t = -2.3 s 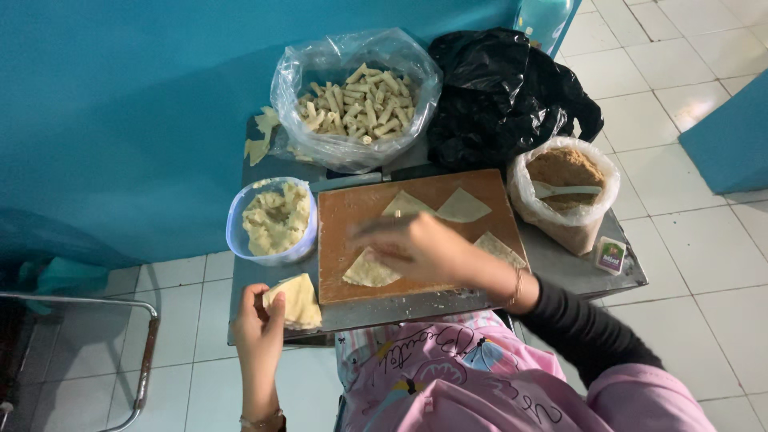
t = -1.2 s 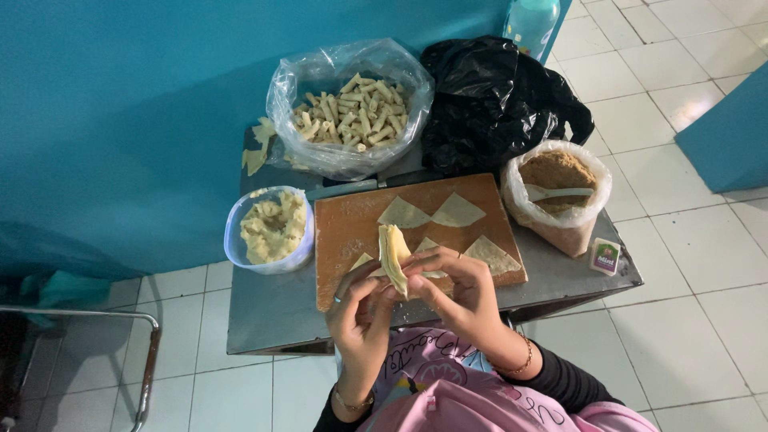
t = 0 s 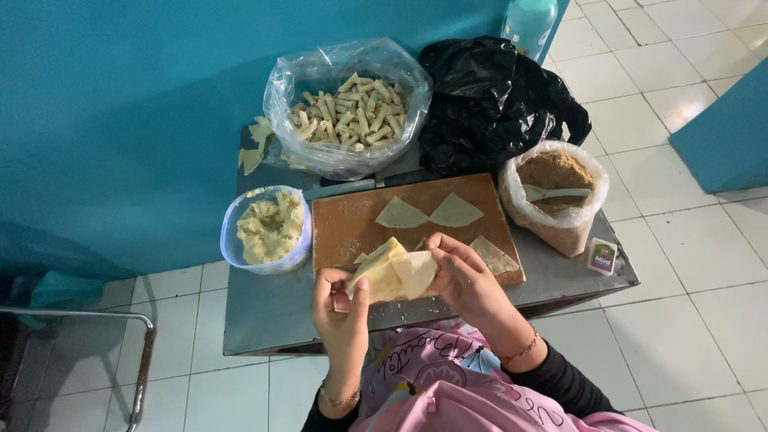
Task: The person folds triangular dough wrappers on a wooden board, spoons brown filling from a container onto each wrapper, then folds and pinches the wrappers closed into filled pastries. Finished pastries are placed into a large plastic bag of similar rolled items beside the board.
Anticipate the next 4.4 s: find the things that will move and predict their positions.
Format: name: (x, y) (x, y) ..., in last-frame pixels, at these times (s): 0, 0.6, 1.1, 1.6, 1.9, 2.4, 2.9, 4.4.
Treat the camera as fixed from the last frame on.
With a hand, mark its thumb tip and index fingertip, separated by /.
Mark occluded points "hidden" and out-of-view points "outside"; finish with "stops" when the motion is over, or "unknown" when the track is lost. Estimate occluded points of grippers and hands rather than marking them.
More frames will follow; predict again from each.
stack of triangular dough wrappers: (378, 272) (311, 296) (297, 316) stops
triangular dough wrapper: (415, 272) (457, 259) (422, 273) (412, 282) (421, 296) (427, 303) (418, 300) (408, 277)
left hand: (363, 281)/(352, 286) (289, 288)/(279, 287) (374, 311)/(370, 288) (407, 293)/(401, 275) (417, 302)/(414, 285) (424, 306)/(421, 287) (414, 296)/(410, 288) (401, 275)/(394, 259)
right hand: (440, 249)/(432, 252) (485, 230)/(473, 229) (440, 273)/(436, 272) (430, 297)/(424, 287) (434, 297)/(430, 289) (434, 294)/(438, 289) (425, 294)/(426, 284) (432, 311)/(409, 290)

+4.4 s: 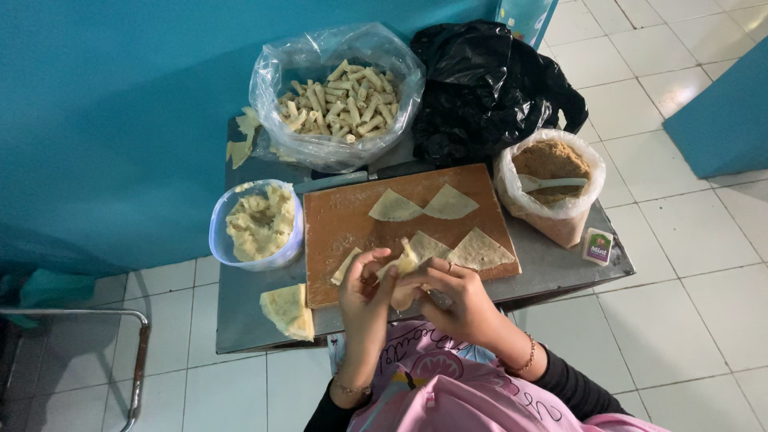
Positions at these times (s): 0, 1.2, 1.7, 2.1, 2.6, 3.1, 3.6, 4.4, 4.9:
triangular dough wrapper: (403, 270) (402, 304) (416, 336) (375, 252) (330, 223) stops
triangular dough wrapper: hidden (378, 281) (319, 267) (308, 281) (305, 297) (309, 307) stops
left hand: (396, 268)/(389, 252) (369, 265)/(369, 260) (305, 262)/(312, 267) (286, 269)/(294, 268) (306, 300)/(307, 295) (280, 288)/(261, 278) (276, 258)/(218, 243) stops
right hand: (428, 304)/(404, 284) (434, 329)/(424, 323) (422, 324)/(421, 316) (379, 244)/(379, 238) (348, 217)/(353, 205) (274, 227)/(273, 214) (252, 240)/(257, 220) (265, 216)/(265, 205) (268, 242)/(269, 235)

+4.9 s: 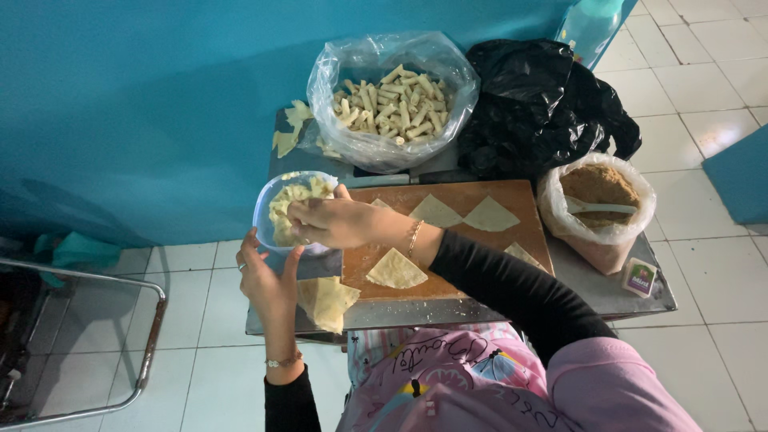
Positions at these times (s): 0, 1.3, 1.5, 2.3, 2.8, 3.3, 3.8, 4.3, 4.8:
left hand: (304, 248)/(255, 230) (377, 287)/(371, 277) (395, 297)/(391, 280) (393, 298)/(393, 280) (395, 297)/(393, 280) (462, 302)/(455, 272) (461, 298)/(458, 270) (462, 298)/(455, 270) (509, 316)/(507, 277)
right hand: (301, 232)/(302, 226) (409, 235)/(409, 229) (421, 273)/(393, 251) (416, 295)/(391, 264) (432, 274)/(414, 247) (479, 270)/(469, 246) (473, 275)/(458, 238) (483, 270)/(462, 231) (537, 281)/(535, 272)

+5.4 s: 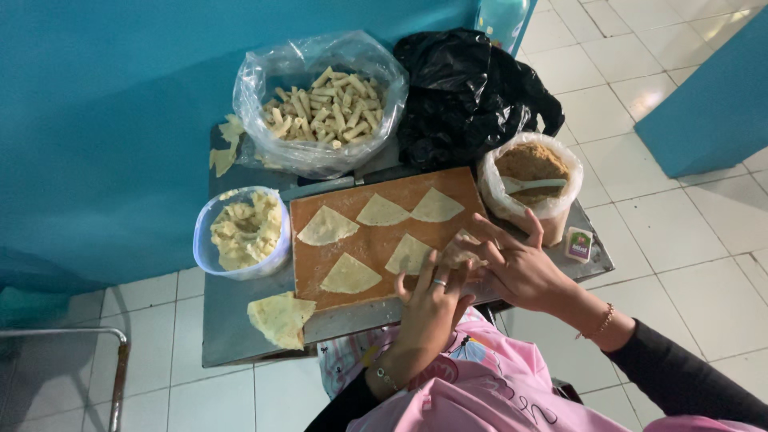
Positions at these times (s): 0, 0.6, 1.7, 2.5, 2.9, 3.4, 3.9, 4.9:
left hand: (473, 298)/(466, 261) (452, 268)/(447, 244) (439, 241)/(439, 225) (439, 247)/(429, 216) (413, 240)/(402, 225) (413, 244)/(403, 229) (414, 240)/(400, 220) (412, 240)/(400, 221)
right hand: (482, 271)/(470, 242) (451, 218)/(456, 203) (449, 226)/(445, 204) (450, 210)/(434, 177) (400, 217)/(397, 201) (405, 218)/(406, 202) (403, 212)/(395, 193) (418, 209)/(409, 195)

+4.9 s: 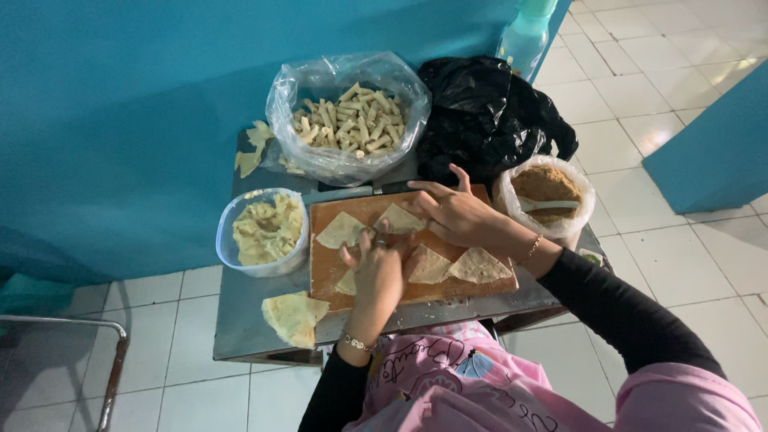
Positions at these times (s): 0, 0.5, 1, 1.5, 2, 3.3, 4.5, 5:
left hand: (422, 254)/(411, 234) (423, 253)/(413, 232) (420, 254)/(405, 233) (420, 256)/(404, 229) (416, 253)/(400, 227) (378, 261)/(365, 246) (377, 262)/(367, 238) (378, 261)/(368, 240)
right hand: (430, 223)/(422, 209) (425, 230)/(420, 213) (308, 244)/(291, 228) (276, 244)/(264, 236) (281, 256)/(269, 241) (366, 238)/(351, 225) (366, 224)/(350, 213) (372, 233)/(360, 212)

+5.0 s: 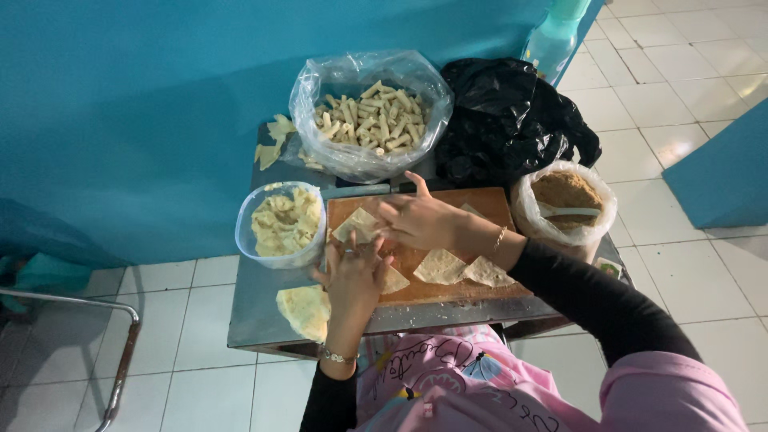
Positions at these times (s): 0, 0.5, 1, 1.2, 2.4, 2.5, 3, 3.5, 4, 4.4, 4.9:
white plastic spoon: (569, 211) (569, 211) (569, 211) (569, 211) (551, 200) (548, 195) (537, 189) (561, 217) (554, 200) (457, 247) (452, 252)
left hand: (390, 259)/(381, 238) (384, 263)/(375, 245) (376, 262)/(370, 253) (371, 258)/(359, 252) (349, 258)/(340, 255) (350, 259)/(341, 256) (351, 257)/(341, 256) (352, 260)/(343, 258) (377, 268)/(375, 256) (417, 288)/(430, 268) (416, 295)/(430, 269)
right hand: (385, 232)/(374, 209) (377, 236)/(370, 219) (385, 248)/(380, 233) (419, 238)/(420, 229) (577, 202)/(583, 202) (571, 192)/(577, 190) (552, 188)/(554, 184) (590, 205)/(584, 205) (591, 197)/(588, 198) (484, 233)/(484, 233) (478, 241)/(480, 242)

